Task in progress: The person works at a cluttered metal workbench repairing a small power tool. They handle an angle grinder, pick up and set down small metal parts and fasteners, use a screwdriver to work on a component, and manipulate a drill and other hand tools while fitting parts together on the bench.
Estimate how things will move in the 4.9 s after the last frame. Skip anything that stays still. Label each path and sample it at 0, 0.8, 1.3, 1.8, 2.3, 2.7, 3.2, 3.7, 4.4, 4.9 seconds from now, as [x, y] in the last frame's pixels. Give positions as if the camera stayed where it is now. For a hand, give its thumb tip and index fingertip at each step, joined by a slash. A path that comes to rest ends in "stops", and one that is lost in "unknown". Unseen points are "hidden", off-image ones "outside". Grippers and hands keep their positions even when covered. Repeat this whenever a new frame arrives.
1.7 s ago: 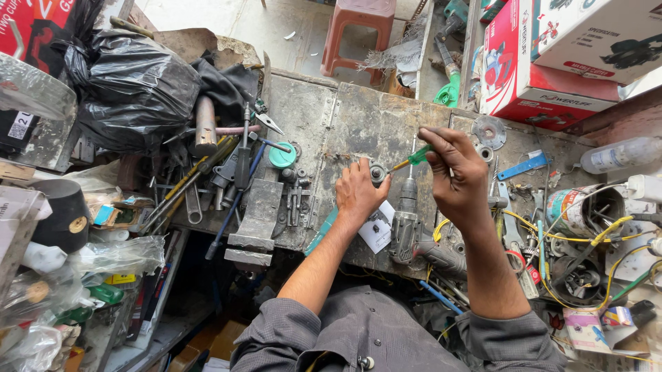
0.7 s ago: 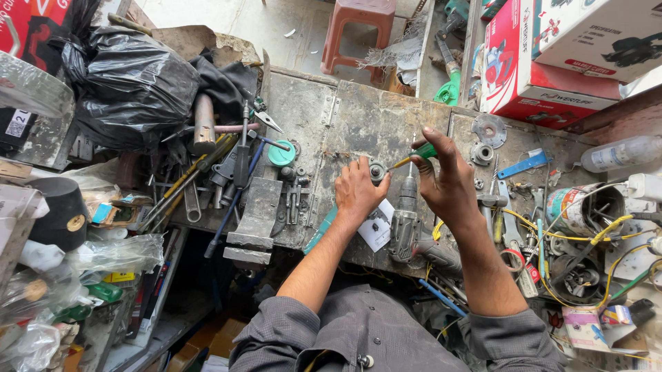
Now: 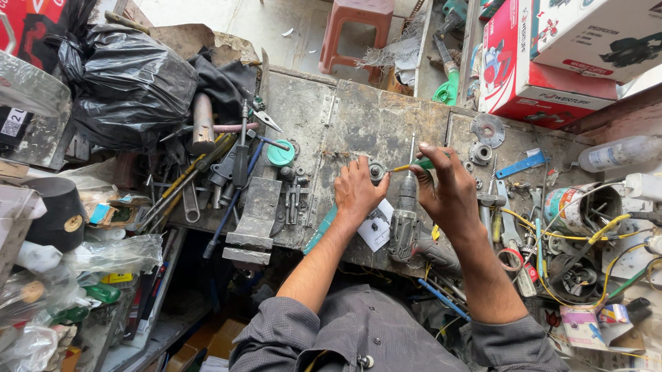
right hand: [410, 168]/[426, 144] [411, 181]/[425, 165] [420, 134]/[407, 131] [436, 128]/[431, 157] [453, 111]/[441, 141] [456, 123]/[446, 134] [445, 133]/[437, 159] [427, 126]/[424, 129] [454, 129]/[434, 155] [441, 135]/[440, 158]

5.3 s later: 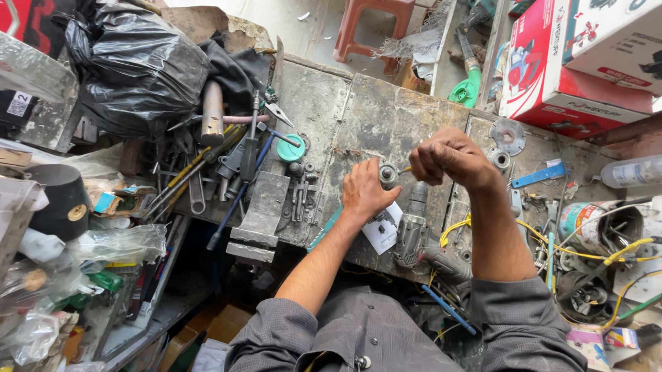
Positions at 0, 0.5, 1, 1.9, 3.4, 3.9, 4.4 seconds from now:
green-handled screwdriver: [409, 168] [410, 168] [424, 167] [422, 171] [423, 169] [408, 169] [413, 165]
right hand: [437, 146]/[445, 174] [443, 142]/[437, 174] [473, 140]/[464, 170] [467, 159]/[463, 188] [471, 147]/[459, 174] [444, 161]/[446, 179] [425, 169]/[437, 185]

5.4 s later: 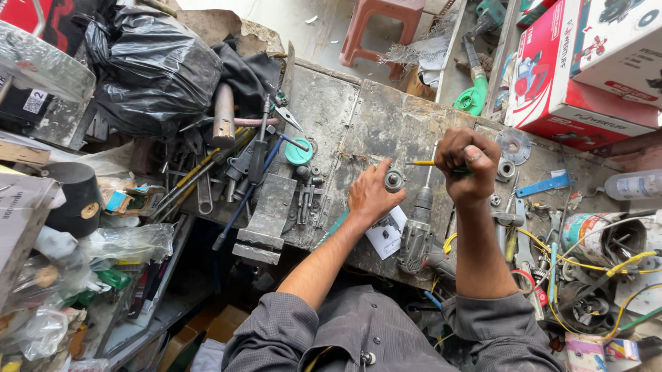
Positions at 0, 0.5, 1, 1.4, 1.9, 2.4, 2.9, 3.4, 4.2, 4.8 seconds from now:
green-handled screwdriver: [429, 163] [413, 162] [404, 163] [396, 162] [405, 150] [404, 152] [404, 153] [400, 160] [399, 157] [403, 153]
right hand: [473, 151]/[460, 164] [446, 147]/[445, 165] [427, 150]/[432, 168] [416, 140]/[416, 160] [409, 146]/[404, 129] [408, 153]/[406, 131] [409, 156]/[403, 135] [398, 157]/[403, 136] [398, 156]/[399, 133] [406, 159]/[405, 133]

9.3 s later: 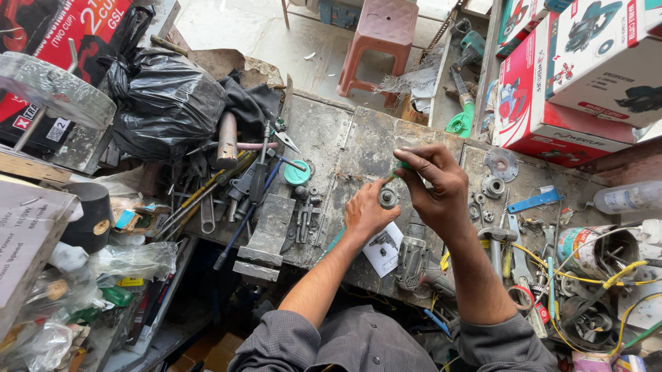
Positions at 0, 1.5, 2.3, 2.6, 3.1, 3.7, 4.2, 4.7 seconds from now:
green-handled screwdriver: [397, 169] [397, 170] [396, 168] [398, 170] [405, 186] hidden hidden hidden
teal angle grinder: [387, 198] [387, 198] [388, 197] [384, 201] [372, 219] [373, 220] [383, 218] [381, 208]
left hand: [398, 208]/[383, 182] [398, 208]/[384, 181] [398, 208]/[383, 181] [388, 192]/[377, 161] [426, 142]/[430, 141] [419, 134]/[421, 142] [421, 130]/[425, 140] [425, 136]/[419, 157]
right hand: [396, 170]/[395, 150] [403, 166]/[401, 145] [399, 168]/[398, 150] [397, 172]/[397, 146] [392, 184]/[390, 172] [392, 186]/[394, 173] [325, 245]/[341, 235] [328, 242]/[330, 234]

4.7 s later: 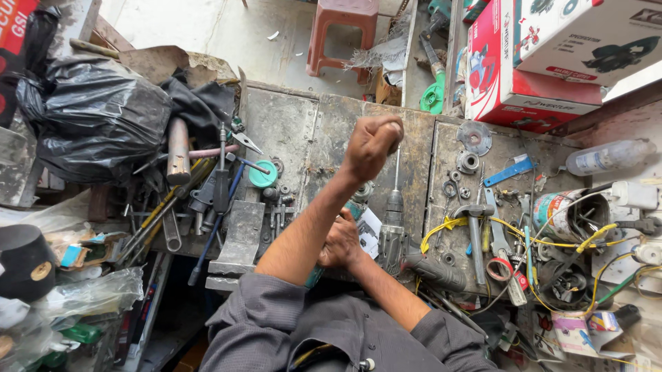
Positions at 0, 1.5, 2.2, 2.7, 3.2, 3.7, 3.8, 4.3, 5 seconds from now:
left hand: [393, 123]/[389, 145] [352, 137]/[364, 149] [375, 137]/[380, 147] [388, 143]/[392, 154] [398, 132]/[387, 153] [380, 134]/[384, 141] [375, 133]/[381, 145] [365, 125]/[369, 144] [349, 132]/[360, 146]

